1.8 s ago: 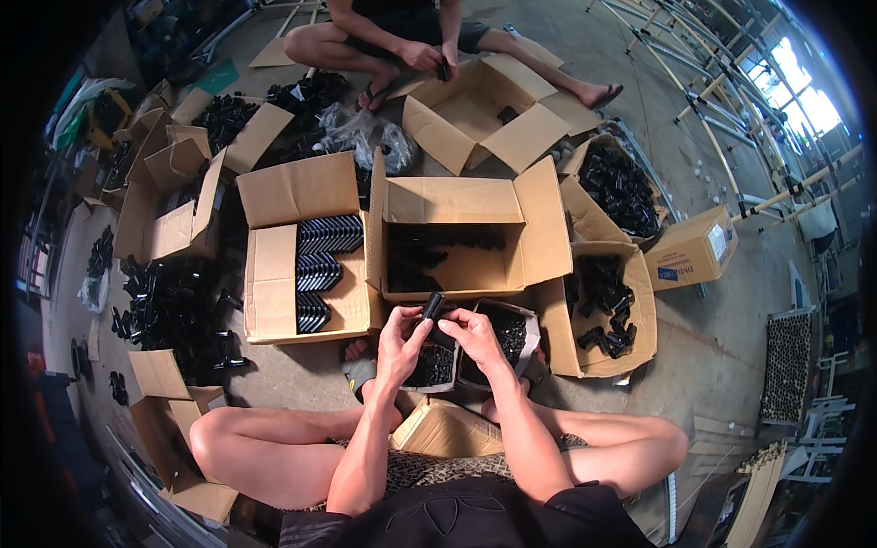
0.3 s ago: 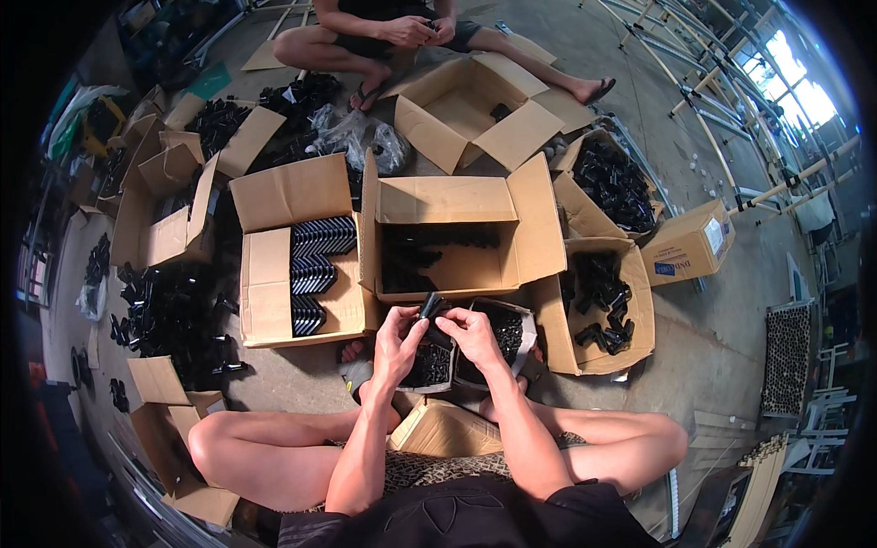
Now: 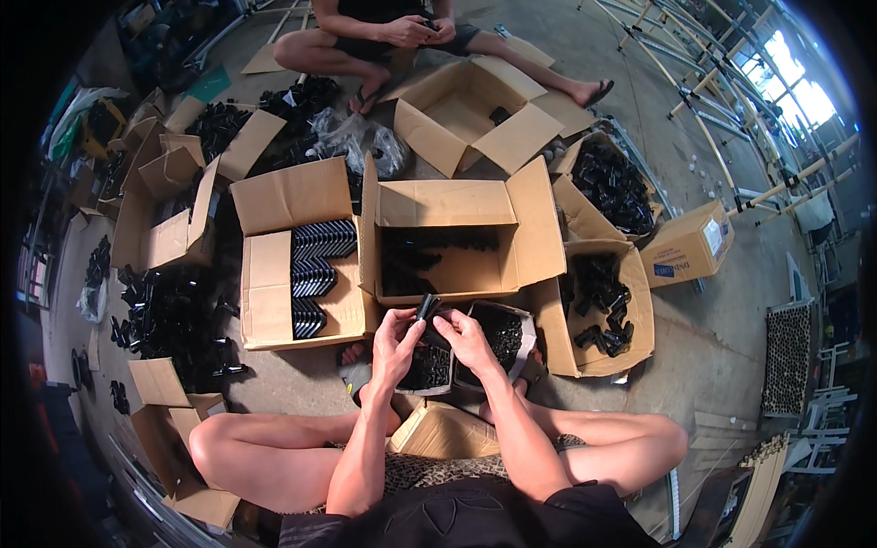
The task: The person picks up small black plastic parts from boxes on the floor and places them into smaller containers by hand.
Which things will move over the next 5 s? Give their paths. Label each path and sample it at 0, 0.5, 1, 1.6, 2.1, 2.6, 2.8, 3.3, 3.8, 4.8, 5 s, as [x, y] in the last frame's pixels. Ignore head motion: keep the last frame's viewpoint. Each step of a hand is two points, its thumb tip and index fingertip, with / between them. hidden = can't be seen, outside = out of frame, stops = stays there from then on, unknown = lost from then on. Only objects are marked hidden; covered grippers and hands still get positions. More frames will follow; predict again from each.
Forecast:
black pipe joint connector: [428, 311] [428, 312] [428, 312] [427, 311] [427, 337] [406, 324] [402, 323] [414, 325] [417, 321] stops
left hand: [421, 323]/[416, 314] [422, 323]/[417, 313] [422, 324]/[416, 315] [422, 324]/[418, 315] [425, 329]/[410, 317] [404, 337]/[392, 315] [403, 338]/[391, 315] [407, 344]/[400, 320] [412, 341]/[404, 315] [411, 328]/[404, 315] [417, 330]/[407, 316]
right hand: [436, 317]/[432, 321] [436, 321]/[433, 319] [438, 322]/[436, 320] [436, 318]/[433, 325] [434, 323]/[429, 331] [417, 352]/[425, 350] [420, 357]/[421, 357] [434, 315]/[438, 310] [435, 322]/[437, 298] [423, 327]/[415, 320] [427, 326]/[427, 325]

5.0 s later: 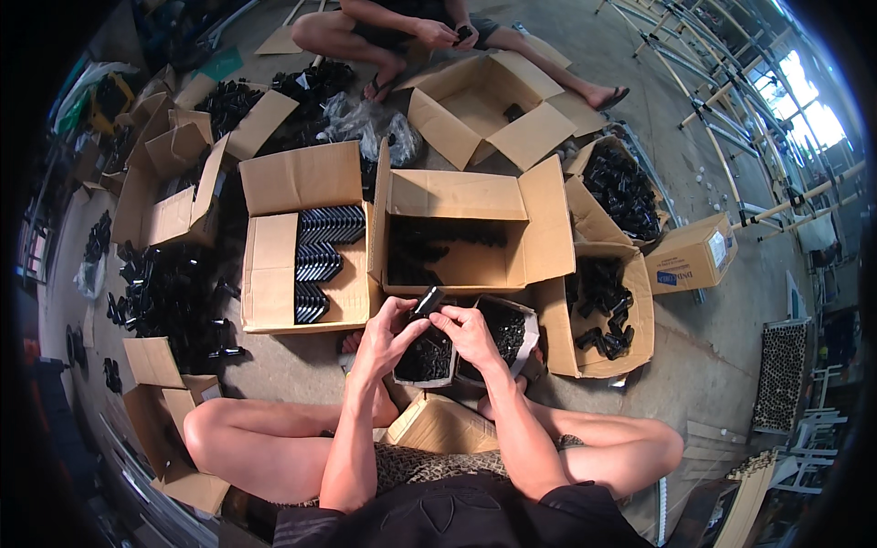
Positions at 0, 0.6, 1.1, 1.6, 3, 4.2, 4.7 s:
right hand: [433, 317]/[433, 316] [474, 353]/[482, 347] [480, 345]/[481, 344] [466, 311]/[462, 305] [438, 313]/[438, 306] [435, 310]/[434, 313] [435, 311]/[436, 314]

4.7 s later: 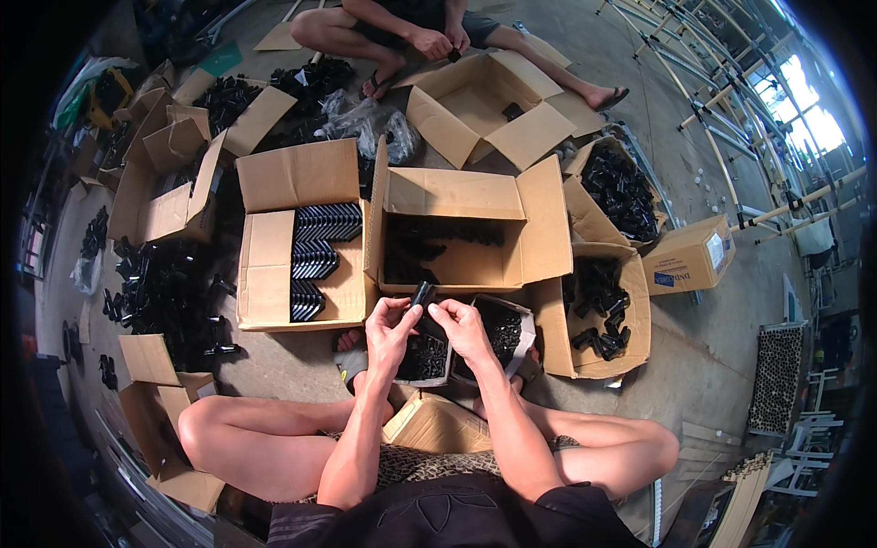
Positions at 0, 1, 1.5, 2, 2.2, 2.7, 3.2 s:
black pipe joint connector: [423, 301] [421, 302] [517, 263] hidden hidden hidden hidden
black joint half shell: hidden hidden [306, 309] [308, 295] [306, 293] [312, 288] [364, 293]
black joint half shell: hidden hidden hidden hidden hidden [435, 276] [379, 284]
left hand: [418, 309]/[411, 304] [415, 308]/[407, 303] [373, 298]/[378, 305] [322, 307]/[312, 301] [317, 306]/[310, 303] [316, 292]/[315, 299] [345, 286]/[353, 289]
right hand: [432, 310]/[433, 314] [426, 310]/[425, 321] [524, 280]/[512, 284] [476, 268]/[477, 261] [444, 266]/[444, 262] [436, 271]/[441, 265] [394, 318]/[391, 306]

